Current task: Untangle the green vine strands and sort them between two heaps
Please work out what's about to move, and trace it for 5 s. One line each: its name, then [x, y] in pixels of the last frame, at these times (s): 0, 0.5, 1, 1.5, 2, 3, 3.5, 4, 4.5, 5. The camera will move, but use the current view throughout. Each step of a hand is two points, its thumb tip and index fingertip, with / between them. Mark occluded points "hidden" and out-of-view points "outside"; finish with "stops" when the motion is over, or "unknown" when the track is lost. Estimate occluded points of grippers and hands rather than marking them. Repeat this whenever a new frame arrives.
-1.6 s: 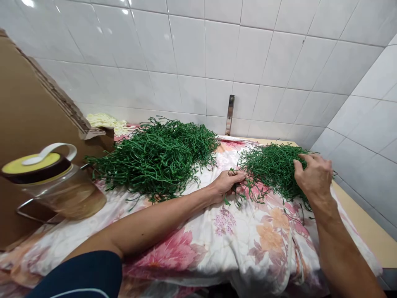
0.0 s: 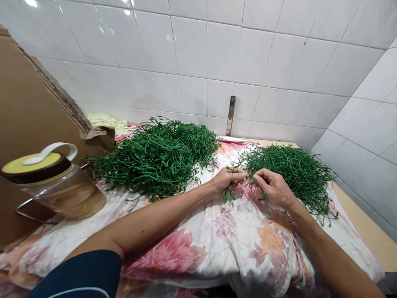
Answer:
left hand: [251, 176]/[244, 179] [252, 176]/[248, 179] [253, 179]/[247, 182] [250, 181]/[241, 183] [248, 183]/[247, 180] [251, 180]/[246, 178] [247, 179]/[245, 177] [245, 180]/[245, 178] stops
right hand: [254, 177]/[256, 183] [252, 180]/[250, 180] [254, 177]/[252, 181] [251, 180]/[250, 181] [254, 177]/[252, 181] [251, 181]/[249, 182] [247, 183]/[247, 190] [246, 182]/[245, 187] [244, 183]/[249, 188] [247, 182]/[252, 187]

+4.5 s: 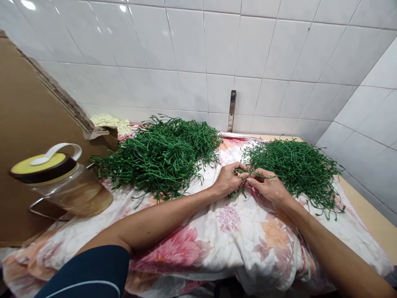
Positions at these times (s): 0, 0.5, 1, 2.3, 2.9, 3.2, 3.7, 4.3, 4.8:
right hand: [247, 179]/[252, 183] [250, 178]/[255, 182] [252, 178]/[250, 177] [249, 178]/[247, 180] [246, 185]/[247, 193] [259, 167]/[259, 174] [259, 167]/[260, 171] [249, 175]/[253, 181] [251, 173]/[251, 178]

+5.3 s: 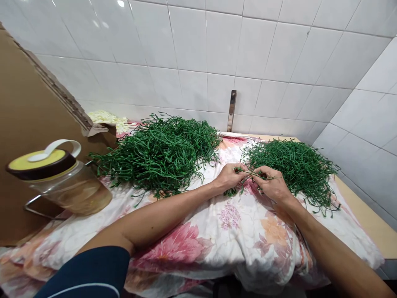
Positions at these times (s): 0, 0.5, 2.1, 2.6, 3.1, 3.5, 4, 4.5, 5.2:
small tangled bunch of green vine strands: [238, 182] [239, 181] [232, 174] [233, 173] [238, 176] stops
green vine strand: [262, 179] [262, 182] hidden [306, 157] hidden hidden hidden hidden hidden
left hand: [252, 173]/[247, 176] [252, 175]/[249, 176] [244, 160]/[238, 165] [247, 163]/[244, 166] [252, 167]/[248, 167] [254, 169]/[249, 169] [253, 168]/[248, 170] [253, 167]/[249, 172] [252, 163]/[250, 171]

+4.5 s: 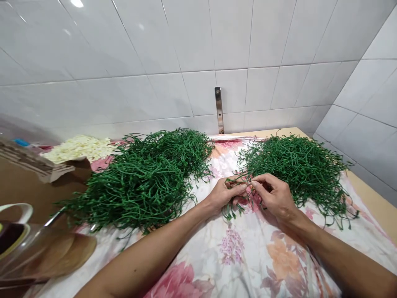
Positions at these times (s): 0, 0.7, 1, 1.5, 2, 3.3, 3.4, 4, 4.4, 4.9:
right hand: [253, 182]/[251, 184] [254, 186]/[251, 185] [256, 186]/[252, 186] [255, 187]/[251, 188] [249, 188]/[245, 186] [250, 193]/[246, 185] [250, 193]/[245, 187] [250, 192]/[247, 191] [248, 186]/[252, 189] [246, 189]/[252, 189]

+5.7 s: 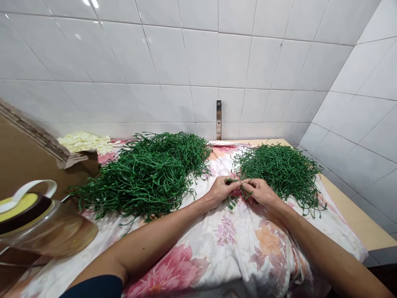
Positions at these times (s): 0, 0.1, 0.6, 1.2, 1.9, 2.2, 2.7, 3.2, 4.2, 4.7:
right hand: [240, 184]/[239, 189] [240, 184]/[240, 191] [244, 182]/[243, 187] [240, 182]/[244, 190] [240, 182]/[242, 189] [243, 185]/[244, 189] [243, 186]/[245, 191] [247, 178]/[248, 181] [240, 182]/[242, 189] [240, 181]/[243, 186]

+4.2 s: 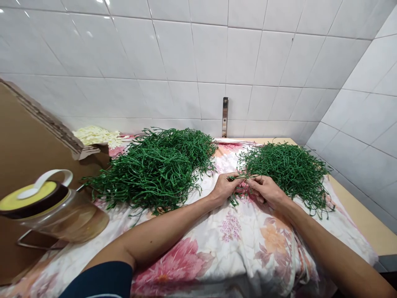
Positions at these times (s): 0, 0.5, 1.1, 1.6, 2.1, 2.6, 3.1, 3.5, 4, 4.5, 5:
small tangled bunch of green vine strands: [235, 188] [235, 187] [234, 185] [235, 186] [235, 186] [236, 186] [233, 187] [233, 185] [235, 184] [237, 188] [239, 180]
green vine strand: hidden hidden hidden hidden [250, 177] [250, 178] [255, 173] [308, 158] [311, 156] hidden hidden
left hand: [249, 178]/[246, 180] [249, 178]/[246, 179] [246, 178]/[242, 179] [246, 179]/[243, 182] [247, 178]/[243, 179] [247, 178]/[245, 181] [244, 175]/[240, 180] [241, 173]/[242, 177] [243, 176]/[241, 174] [245, 180]/[249, 181] [244, 175]/[246, 172]
right hand: [246, 180]/[248, 186] [246, 179]/[248, 183] [244, 179]/[244, 184] [246, 178]/[248, 182] [245, 179]/[244, 182] [244, 181]/[246, 185] [256, 172]/[257, 174] [309, 153]/[308, 150] [314, 162]/[307, 147] [253, 176]/[250, 167] [254, 172]/[252, 175]

